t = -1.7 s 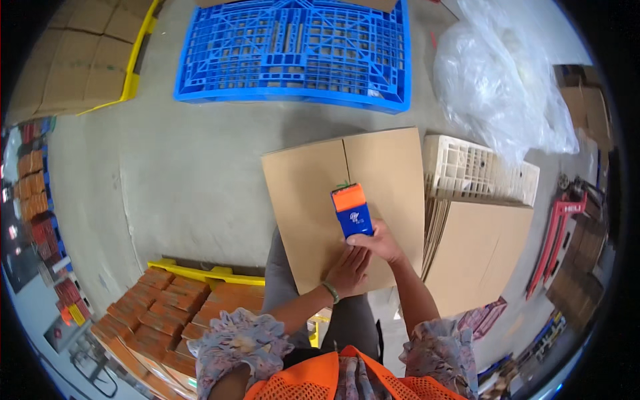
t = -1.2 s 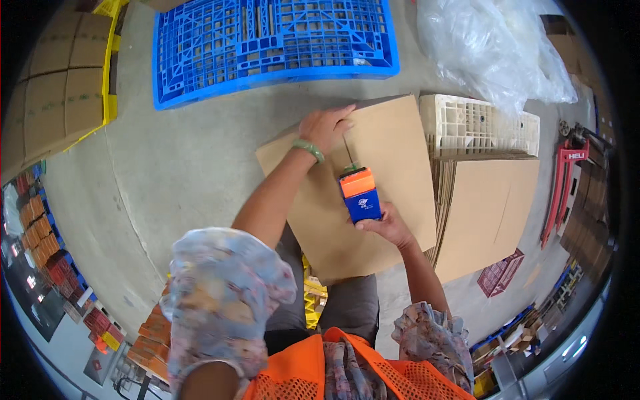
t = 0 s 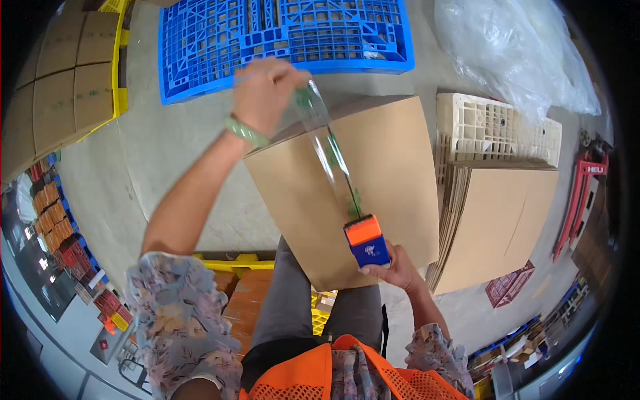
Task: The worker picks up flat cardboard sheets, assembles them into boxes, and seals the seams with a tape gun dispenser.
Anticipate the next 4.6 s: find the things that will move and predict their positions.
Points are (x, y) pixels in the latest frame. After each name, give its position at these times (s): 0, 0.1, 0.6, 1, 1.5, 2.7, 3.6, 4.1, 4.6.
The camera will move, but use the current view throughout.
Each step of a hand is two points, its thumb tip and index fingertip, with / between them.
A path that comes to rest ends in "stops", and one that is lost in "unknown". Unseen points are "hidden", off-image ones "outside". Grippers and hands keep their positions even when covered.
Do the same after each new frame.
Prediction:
orange and blue tape dispenser: (366, 241) (368, 247) (370, 259) (369, 263) (369, 264) (368, 312) (359, 267) (352, 252) (367, 257)
brown cardboard box: (347, 192) (347, 192) (347, 192) (347, 187) (345, 180) (374, 204) (346, 193) (352, 181) (334, 166)
left hand: (306, 85)/(303, 88) (281, 43)/(276, 45) (307, 75)/(301, 79) (330, 116)/(324, 120) (342, 112)/(340, 117) (351, 158)/(364, 118) (336, 140)/(356, 104) (326, 272)/(330, 265) (344, 271)/(343, 262)
right hand: (362, 271)/(365, 247) (364, 278)/(366, 255) (365, 287)/(368, 264) (366, 289)/(365, 265) (365, 289)/(364, 265) (366, 330)/(369, 311) (355, 279)/(360, 270) (341, 258)/(343, 259) (362, 258)/(355, 262)

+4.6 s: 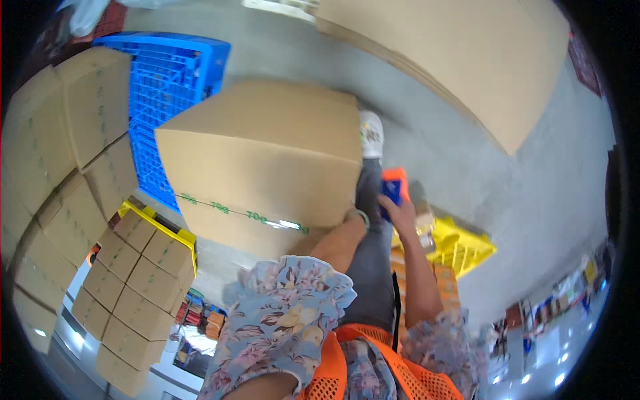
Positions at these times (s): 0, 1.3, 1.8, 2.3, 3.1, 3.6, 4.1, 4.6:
orange and blue tape dispenser: (393, 187) (169, 150) (269, 164) (543, 147) (528, 138) (549, 172) (409, 240) (303, 197)
brown cardboard box: (262, 165) (143, 193) (150, 190) stops
brown cardboard box: (460, 55) (460, 55) (460, 55) (460, 55) (483, 13) (474, 46) (298, 193) (222, 186)
left hand: (387, 218)/(385, 207) (186, 251)/(197, 237) (197, 205)/(204, 198) (438, 89)/(426, 99) (454, 73)/(438, 80) (394, 164)/(395, 162) (337, 257)/(316, 229) (295, 218)/(281, 185)
right hand: (382, 196)/(388, 201) (182, 168)/(184, 161) (267, 181)/(272, 176) (533, 144)/(531, 144) (515, 137)/(514, 141) (548, 169)/(532, 153) (370, 271)/(391, 236) (297, 232)/(309, 207)

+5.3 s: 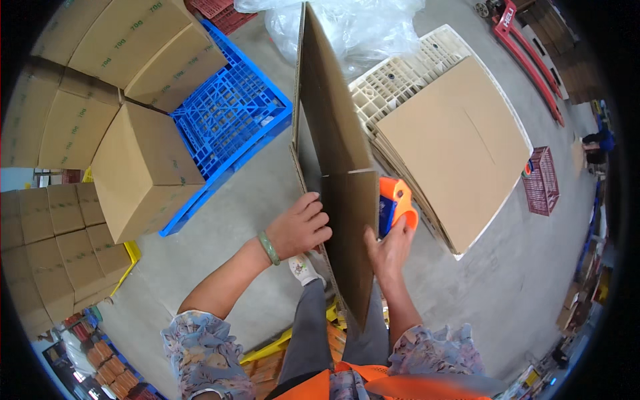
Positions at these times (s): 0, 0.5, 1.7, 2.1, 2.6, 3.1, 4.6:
orange and blue tape dispenser: (396, 205) (462, 224) (336, 53) (328, 177) (330, 133) (372, 185) (319, 242)
brown cardboard box: (335, 170) (324, 240) (296, 216) (296, 240) (303, 221) (310, 235) (294, 225)
left hand: (315, 242)/(325, 229) (223, 242)/(187, 217) (331, 232)/(286, 200) (301, 250)/(281, 233) (289, 260)/(261, 266) (333, 226)/(302, 216) (294, 243)/(295, 238)
right hand: (374, 228)/(396, 216) (429, 223)/(452, 221) (331, 100)/(339, 74) (328, 191)/(324, 175) (337, 164)/(344, 147) (370, 210)/(379, 195) (330, 263)/(317, 245)

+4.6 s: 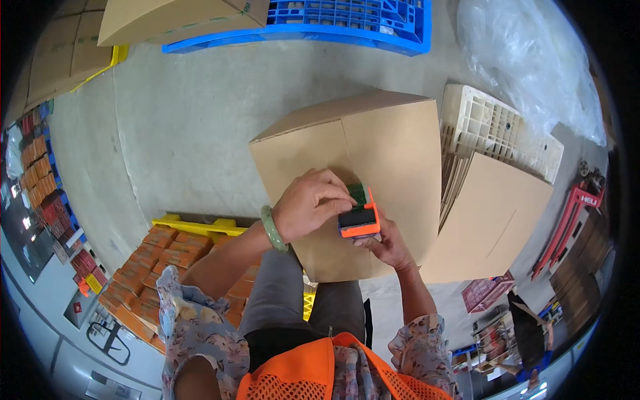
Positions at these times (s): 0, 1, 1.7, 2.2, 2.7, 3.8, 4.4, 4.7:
orange and blue tape dispenser: (359, 215) (350, 217) (355, 215) (357, 207) (363, 244) (365, 252) (365, 251) (366, 247)
left hand: (345, 207)/(349, 201) (345, 184)/(345, 185) (354, 175)/(354, 188) (351, 179)/(353, 176) (327, 63)/(327, 59) (334, 112)/(336, 97) (336, 104)/(352, 110) (345, 110)/(347, 110)
right hand: (354, 245)/(355, 215) (345, 250)/(352, 211) (352, 249)/(354, 213) (353, 246)/(354, 213) (359, 273)/(364, 250) (358, 277)/(364, 255) (357, 276)/(362, 254) (358, 271)/(362, 252)

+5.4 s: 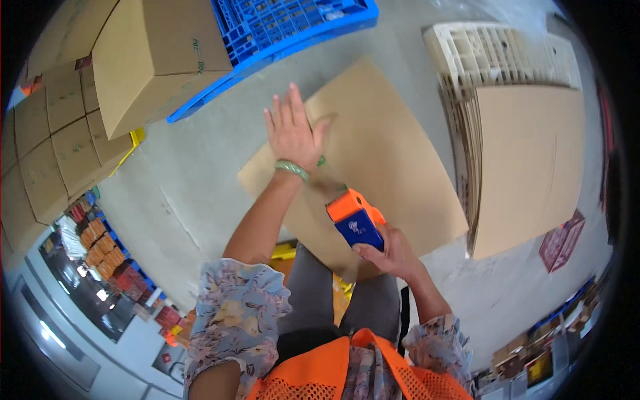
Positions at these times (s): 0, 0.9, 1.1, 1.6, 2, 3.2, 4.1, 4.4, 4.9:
orange and blue tape dispenser: (356, 220) (415, 299) (410, 277) (381, 234) (372, 226) (404, 227) (206, 75) (140, 37) (214, 63)
brown cardboard box: (360, 165) (371, 193) (370, 185) (429, 205) (417, 191) (388, 174) (30, 106) (41, 110) (84, 67)
left hand: (326, 119)/(290, 87) (288, 104)/(262, 75) (288, 101)/(264, 74) (360, 213)/(373, 201) (346, 268)/(352, 251) (280, 100)/(285, 81) (53, 200)/(57, 171) (73, 174)/(80, 159) (113, 138)/(124, 131)
right hand: (357, 249)/(370, 240) (412, 317)/(414, 300) (408, 293)/(412, 278) (367, 243)/(374, 242) (360, 228)/(359, 225) (390, 228)/(387, 221) (263, 108)/(299, 61) (138, 69)/(146, 51) (204, 95)/(214, 87)

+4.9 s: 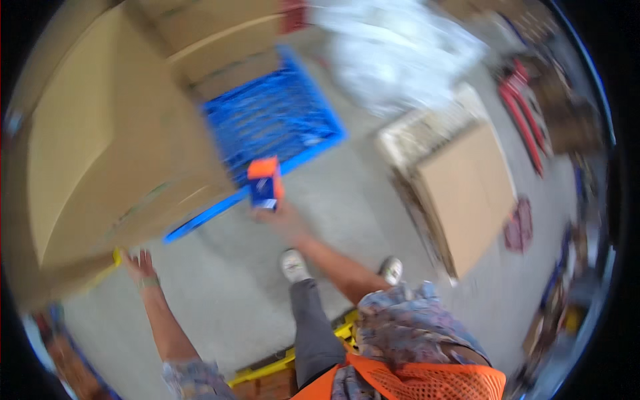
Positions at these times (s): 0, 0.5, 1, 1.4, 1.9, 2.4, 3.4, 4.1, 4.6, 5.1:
orange and blue tape dispenser: (265, 183) (471, 285) (440, 274) (452, 285) (456, 282) (464, 276) (437, 276) (406, 277) (473, 289) (455, 297)
brown cardboard box: (115, 150) (107, 146) (107, 146) (107, 146) (107, 146) (107, 146) (96, 165) (182, 157) stops
brown cardboard box: (468, 195) (468, 195) (465, 212) (453, 223) (435, 256) (413, 234) (405, 234) (497, 227) (518, 270) (477, 278)
left hand: (126, 245)/(131, 241) (422, 248)/(415, 250) (425, 252)/(416, 254) (404, 269)/(395, 274) (389, 289)/(389, 292) (222, 266)/(209, 267) (142, 199)/(134, 203) (404, 260)/(401, 226) (374, 280)/(363, 252) (359, 233)/(338, 201)
right hand: (261, 210)/(262, 203) (459, 280)/(460, 279) (433, 278)/(437, 279) (446, 285)/(444, 283) (462, 267)/(464, 260) (447, 273)/(457, 257) (412, 288)/(430, 272) (390, 297)/(393, 289) (456, 302)/(472, 292) (441, 299)/(456, 291)

